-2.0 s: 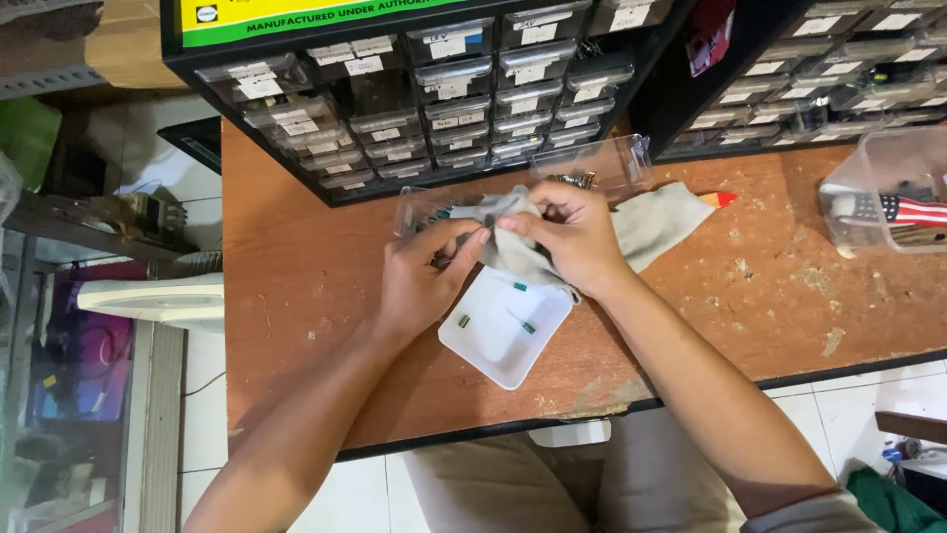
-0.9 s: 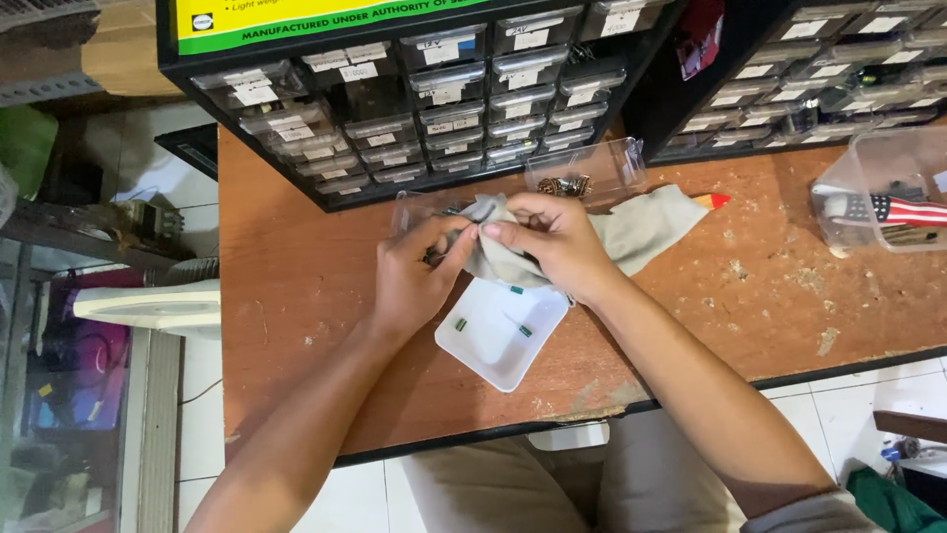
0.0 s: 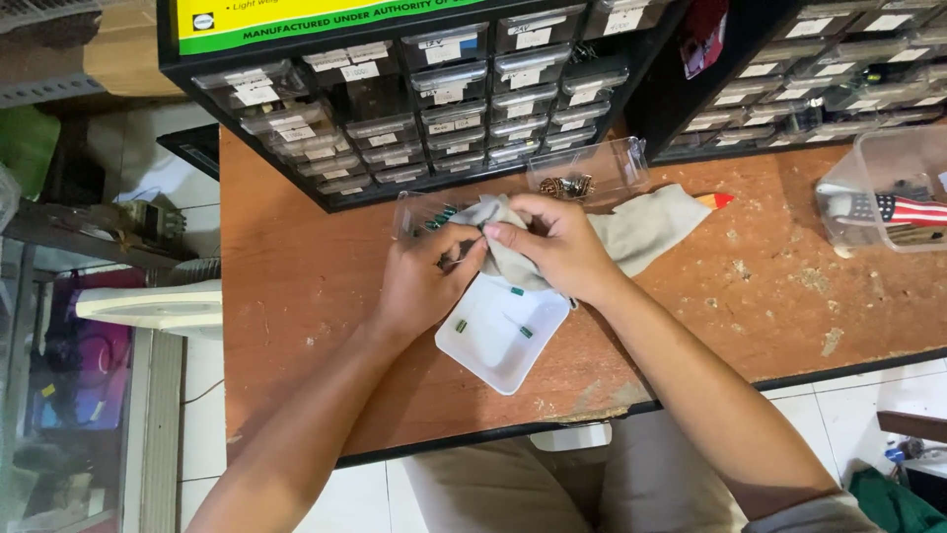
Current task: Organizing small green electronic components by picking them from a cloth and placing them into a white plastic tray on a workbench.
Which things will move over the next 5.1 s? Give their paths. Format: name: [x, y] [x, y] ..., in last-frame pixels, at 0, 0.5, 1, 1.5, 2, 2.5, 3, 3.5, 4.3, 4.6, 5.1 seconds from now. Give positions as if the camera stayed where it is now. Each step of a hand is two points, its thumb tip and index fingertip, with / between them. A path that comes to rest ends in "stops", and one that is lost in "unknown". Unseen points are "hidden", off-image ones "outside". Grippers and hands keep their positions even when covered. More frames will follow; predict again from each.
handful of small green capacitors: [448, 261] [445, 256] [434, 240] [430, 242] [426, 241] [429, 240] [427, 241] [432, 246] stops
left hand: [485, 241]/[481, 239] [477, 236]/[477, 238] [476, 228]/[482, 232] stops
right hand: [491, 231]/[487, 222] [493, 235]/[496, 243] [483, 236]/[482, 235] [484, 232]/[483, 228] [486, 227]/[479, 215] [487, 231]/[481, 222] [495, 230]/[488, 225] [497, 228]/[490, 215] [492, 218]/[489, 213] [491, 220]/[490, 219] [492, 216]/[493, 221]

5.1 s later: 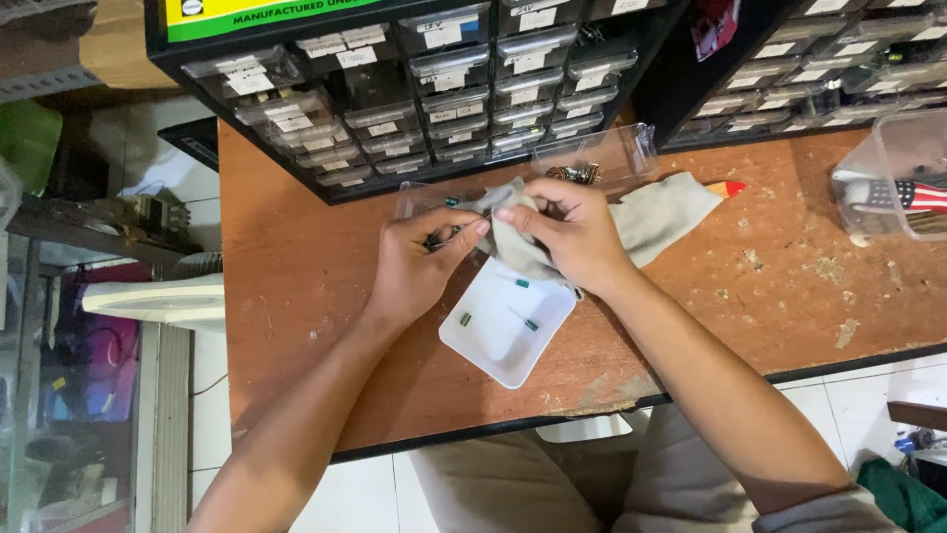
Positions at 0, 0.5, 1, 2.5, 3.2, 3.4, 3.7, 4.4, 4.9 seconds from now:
handful of small green capacitors: [436, 240] [433, 239] [435, 239] [433, 237] [433, 239] [431, 242] [436, 240] [462, 230] [452, 222]
right hand: [496, 207]/[497, 212] [506, 212]/[500, 211] [503, 205]/[503, 208] [498, 214]/[496, 209] [500, 219]/[500, 217] [490, 221]/[500, 225] [494, 226]/[493, 220] [500, 214]/[511, 212] [486, 232]/[502, 234]

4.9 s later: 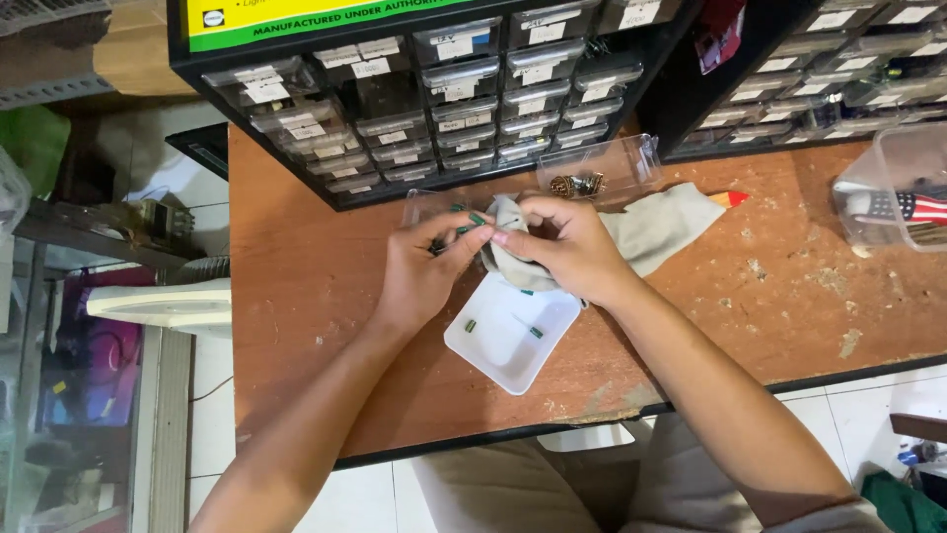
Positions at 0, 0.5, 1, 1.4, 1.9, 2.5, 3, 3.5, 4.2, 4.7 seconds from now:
grey cloth: [518, 258] [523, 256] [524, 257] [531, 262] [528, 249] [556, 231] [533, 237] [534, 249] [532, 240] [524, 257]
handful of small green capacitors: [460, 231] [460, 256] [448, 246] [449, 250] [456, 243] [427, 225] [476, 251] [468, 225] [463, 223] [464, 241]
left hand: [493, 233]/[487, 221] [509, 247]/[499, 244] [491, 242]/[494, 235] [495, 255]/[499, 245] [480, 233]/[482, 222] [474, 214]/[478, 208] [453, 211]/[504, 223] [477, 223]/[491, 221] [484, 226]/[479, 221] [492, 244]/[484, 236]
right hand: [494, 242]/[509, 244] [503, 239]/[499, 242] [510, 246]/[512, 239] [509, 251]/[509, 247] [513, 232]/[506, 217] [544, 196]/[546, 182] [486, 259]/[487, 246] [515, 234]/[517, 224] [513, 214]/[519, 230] [501, 243]/[502, 216]

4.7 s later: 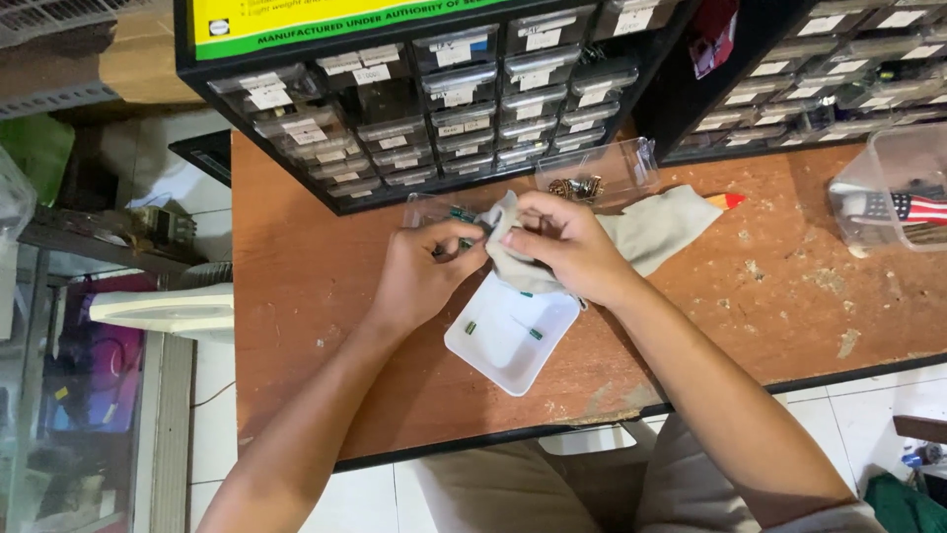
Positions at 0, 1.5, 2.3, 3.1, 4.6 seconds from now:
grey cloth: [519, 258] [525, 254] [528, 258] [523, 260] [605, 237]
handful of small green capacitors: [460, 243] [451, 244] [452, 247] [444, 257] [548, 201]
left hand: [488, 245]/[480, 238] [483, 238]/[485, 227] [487, 240]/[488, 230] [486, 242]/[485, 236] [554, 201]/[554, 197]
right hand: [497, 244]/[497, 218] [507, 236]/[503, 231] [511, 237]/[506, 222] [494, 252]/[495, 237] [574, 191]/[573, 177]

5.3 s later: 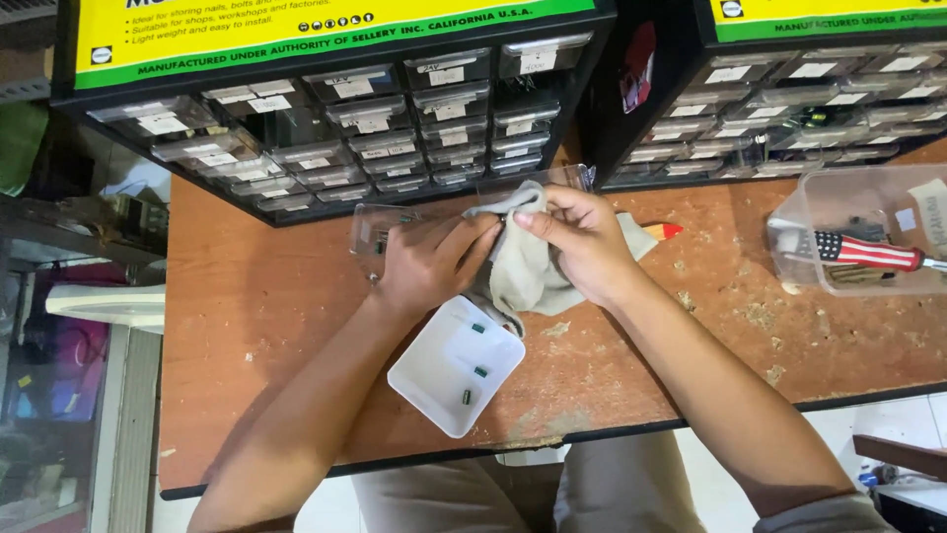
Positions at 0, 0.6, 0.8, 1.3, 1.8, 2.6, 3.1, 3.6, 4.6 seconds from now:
handful of small green capacitors: [487, 230] [492, 228] [488, 233] [488, 229] [495, 223] [495, 224] [488, 232] [462, 241] [455, 233]
right hand: [515, 218]/[512, 206] [513, 217]/[519, 207] [503, 231]/[515, 225] [514, 224]/[519, 211] [523, 213]/[523, 198] [521, 216]/[523, 206] [515, 220]/[518, 218] [505, 231]/[521, 245] [496, 246]/[506, 244]

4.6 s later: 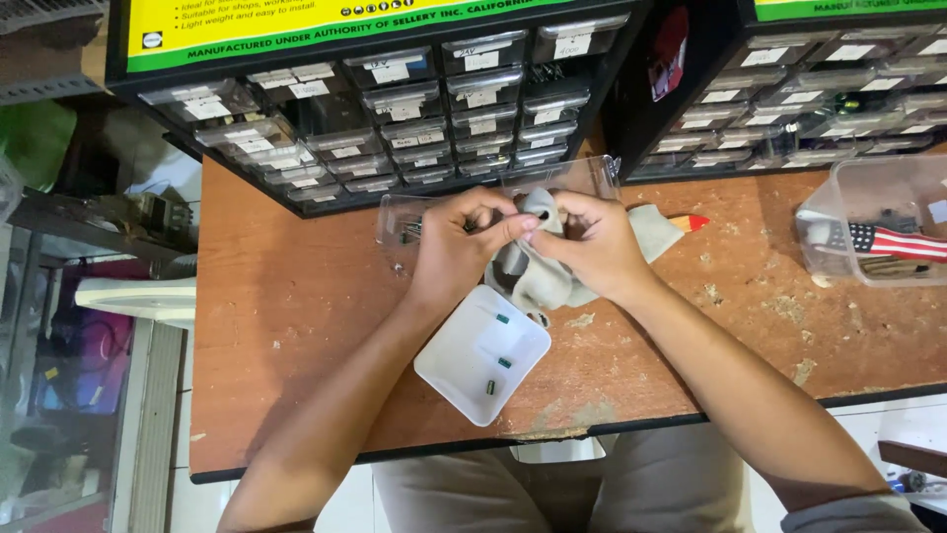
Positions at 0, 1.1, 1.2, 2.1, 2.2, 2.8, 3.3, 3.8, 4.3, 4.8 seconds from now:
handful of small green capacitors: [481, 222] [494, 222] [488, 223] [475, 216] [457, 199] [473, 223] [436, 205] [491, 242] [497, 237] [500, 197]
left hand: [532, 220]/[515, 214] [520, 214]/[513, 225] [514, 215]/[507, 232] [513, 200]/[505, 197] [480, 178]/[491, 176] [523, 228]/[526, 232] [474, 208]/[461, 206] [505, 185]/[526, 182] [501, 215]/[525, 189] [508, 204]/[523, 194]
right hand: [521, 235]/[532, 233] [537, 212]/[550, 209] [541, 207]/[553, 202] [523, 226]/[534, 230] [523, 233]/[525, 230] [524, 224]/[525, 226] [548, 199]/[550, 202] [514, 233]/[527, 230] [523, 226]/[523, 220] [533, 227]/[527, 211]

